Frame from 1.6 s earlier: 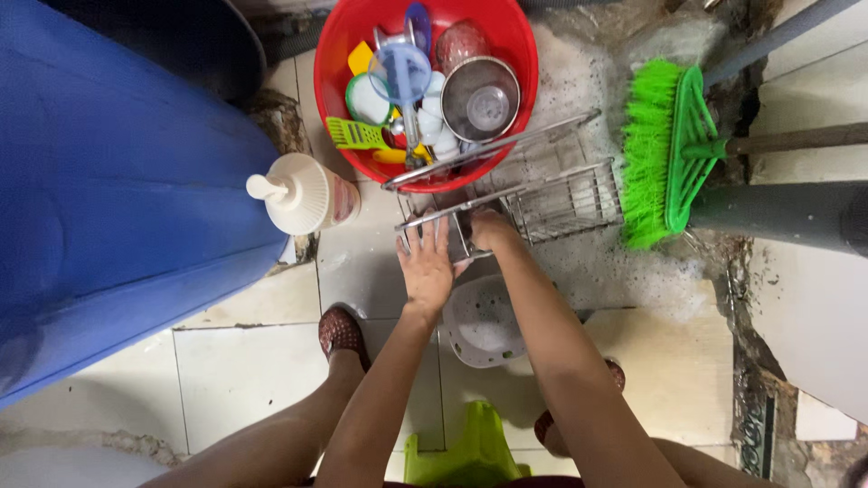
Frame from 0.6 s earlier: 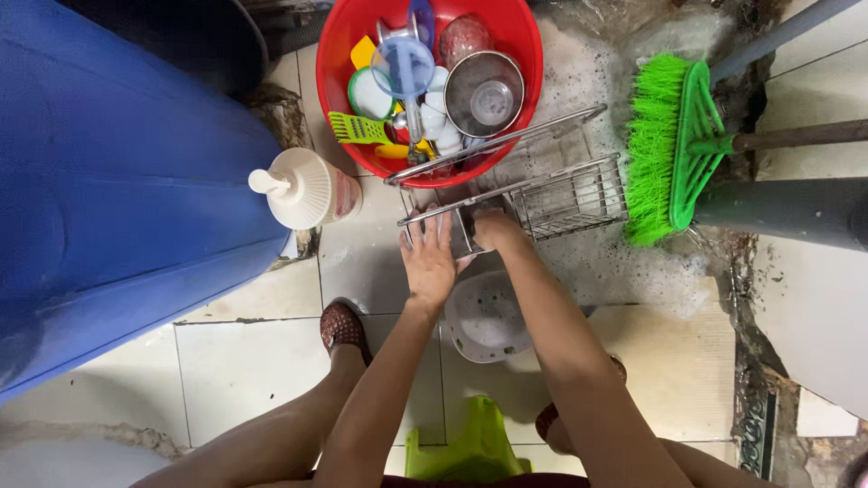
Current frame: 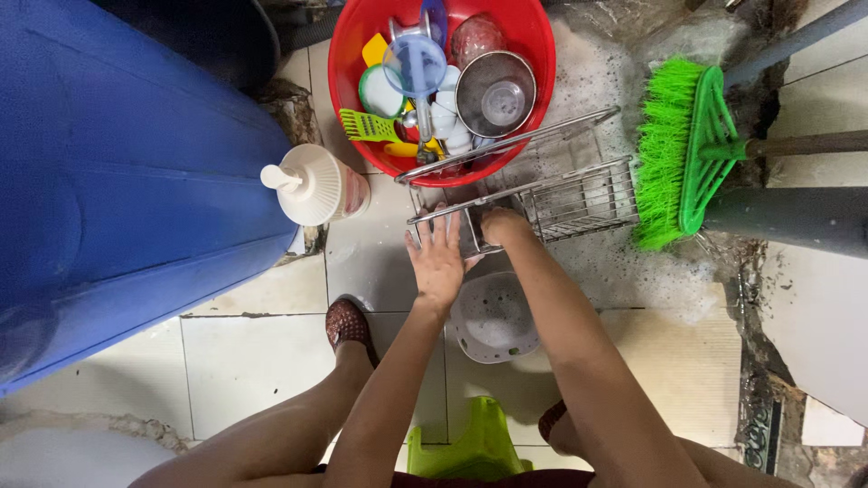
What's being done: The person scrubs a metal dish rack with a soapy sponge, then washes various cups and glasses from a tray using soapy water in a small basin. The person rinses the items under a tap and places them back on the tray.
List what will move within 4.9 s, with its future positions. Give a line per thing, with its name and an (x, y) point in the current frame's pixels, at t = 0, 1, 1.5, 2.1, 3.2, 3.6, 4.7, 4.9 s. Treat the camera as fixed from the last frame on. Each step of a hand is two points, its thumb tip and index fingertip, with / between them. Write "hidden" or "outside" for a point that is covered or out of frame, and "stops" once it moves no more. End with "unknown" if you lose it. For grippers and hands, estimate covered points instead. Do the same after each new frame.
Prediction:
soapy mesh sponge: hidden hidden (486, 223) (492, 201) hidden hidden hidden hidden
left hand: (479, 257)/(453, 207) (479, 261)/(454, 210) (489, 255)/(458, 214) (490, 232)/(496, 224) (503, 223)/(504, 214) (499, 223)/(497, 210) (500, 220)/(497, 220) (496, 209)/(493, 209)
right hand: (490, 229)/(486, 223) (486, 214)/(486, 209) (508, 222)/(500, 214) (550, 201)/(541, 190) (530, 198)/(537, 187) stops

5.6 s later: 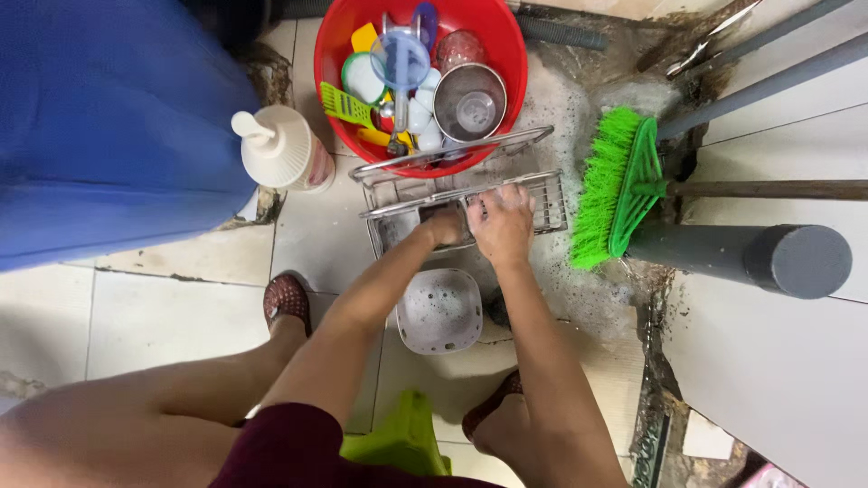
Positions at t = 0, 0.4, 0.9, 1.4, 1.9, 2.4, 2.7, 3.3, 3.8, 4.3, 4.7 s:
metal wire dish rack: (464, 194) (463, 191) (465, 194) (462, 196) (463, 196) (462, 201) (462, 201) (469, 200) (492, 228) (526, 233) (506, 153)
soapy mesh sponge: hidden hidden hidden hidden (454, 238) (474, 311) (441, 311) stops
left hand: (455, 228)/(453, 222) (451, 232)/(444, 227) (465, 231)/(461, 228) (448, 234)/(443, 227) (442, 227)/(453, 219) (462, 301)/(477, 271) (383, 250)/(349, 226) (389, 238)/(370, 206) (390, 228)/(387, 223) (375, 243)/(396, 238) (362, 218)/(378, 216)
right hand: (473, 201)/(481, 196) (474, 200)/(482, 195) (474, 202)/(481, 194) (474, 204)/(481, 196) (477, 209)/(485, 200) (504, 291)/(494, 274) (452, 304)/(453, 290) (439, 283)/(452, 278) (467, 264)/(483, 256) (493, 291)/(522, 271) (521, 311)/(516, 286)

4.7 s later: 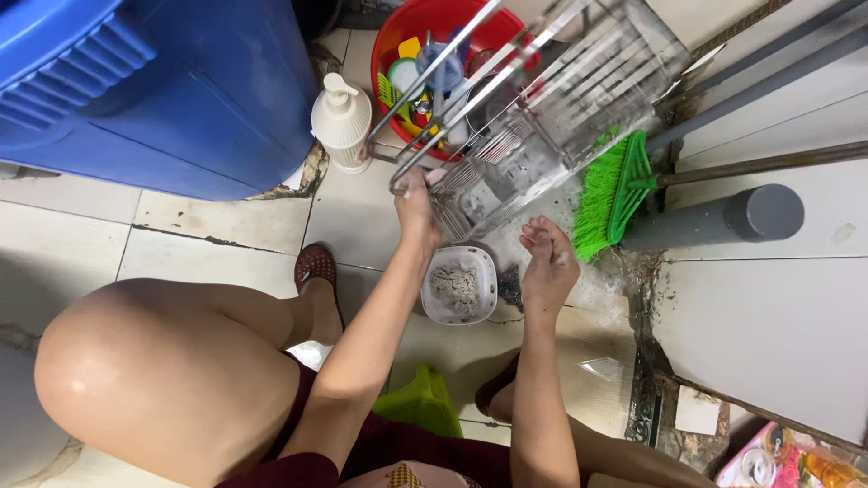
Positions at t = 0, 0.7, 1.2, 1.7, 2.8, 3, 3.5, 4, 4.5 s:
metal wire dish rack: (536, 115) (504, 76) (490, 85) (487, 86) (589, 110) (590, 116) (554, 22) stops
soapy mesh sponge: (457, 286) (461, 280) (508, 171) (492, 216) (457, 276) stops
left hand: (412, 166)/(424, 168) (396, 144)/(428, 148) (404, 163)/(431, 169) (398, 167)/(426, 167) (540, 167)/(533, 167) (547, 181)/(532, 171) (597, 216)/(601, 212) (791, 459)/(810, 459) outside
right hand: (545, 233)/(540, 217) (445, 294)/(453, 279) (509, 174)/(520, 151) (487, 227)/(508, 209) (581, 203)/(549, 195) (578, 204)/(551, 198) (668, 254)/(652, 239) outside outside

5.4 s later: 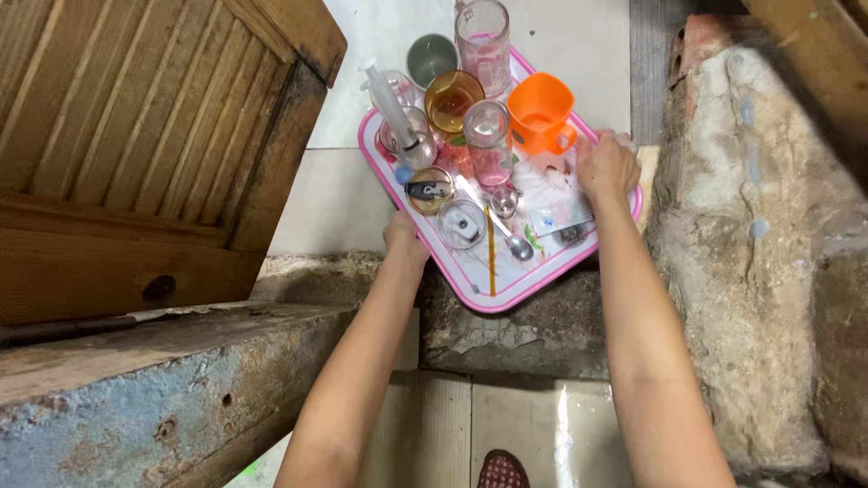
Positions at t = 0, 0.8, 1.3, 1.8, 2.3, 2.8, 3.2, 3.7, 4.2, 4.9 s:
pink tray with cups and glasses: (495, 176) (481, 199) (461, 236) (458, 315) outside outside outside outside outside outside
left hand: (407, 211)/(415, 205) (399, 220)/(408, 219) (378, 260)/(390, 258) (350, 320)/(358, 306) outside outside outside outside outside outside
right hand: (584, 141)/(596, 143) (575, 157)/(590, 167) (559, 191)/(575, 198) (569, 216)/(586, 217) (509, 297)/(532, 282) outside/(328, 448) outside (339, 471)/(365, 452) (360, 469)/(386, 456) outside

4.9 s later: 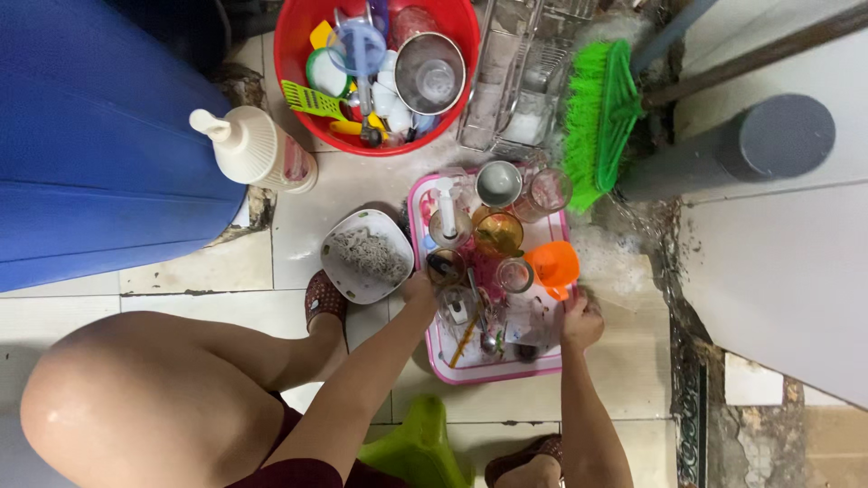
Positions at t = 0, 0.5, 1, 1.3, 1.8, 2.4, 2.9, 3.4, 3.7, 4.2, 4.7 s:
soapy mesh sponge: (366, 255) (366, 255) (366, 255) (371, 248) (349, 233) (341, 12) outside outside outside outside outside
small white basin: (368, 256) (368, 256) (375, 228) (384, 237) (368, 227) (374, 15) outside outside outside outside outside
pink tray with cups and glasses: (494, 275) (473, 257) (361, 121) stops
left hand: (422, 273)/(417, 274) (432, 250)/(432, 244) (372, 199)/(374, 192) (341, 219)/(336, 220) (325, 243)/(316, 239) (315, 29)/(311, 19) outside outside outside outside outside
right hand: (583, 290)/(583, 291) (585, 256)/(583, 264) (481, 199)/(475, 191) (414, 183)/(407, 181) (409, 132)/(403, 131) outside outside outside outside outside outside

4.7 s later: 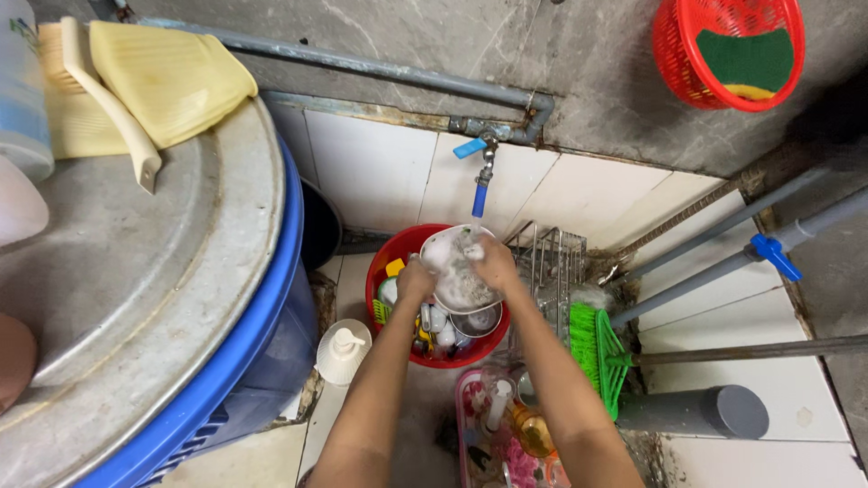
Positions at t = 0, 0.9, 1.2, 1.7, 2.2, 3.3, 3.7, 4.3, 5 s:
small white basin: (464, 268) (465, 269) (464, 271) (469, 269) (461, 264) (459, 262) (455, 247) stops
left hand: (439, 274)/(423, 266) (439, 277)/(426, 271) (437, 280)/(426, 271) (443, 282)/(429, 271) (436, 274)/(420, 265) (428, 271)/(421, 261) (430, 260)/(422, 254) stops
right hand: (469, 263)/(475, 241) (472, 285)/(459, 261) (460, 274)/(465, 259) (459, 240)/(455, 241) (488, 244)/(483, 241) (498, 240)/(489, 237) (490, 216)/(491, 178) (503, 209)/(494, 163) (484, 197)/(474, 153)

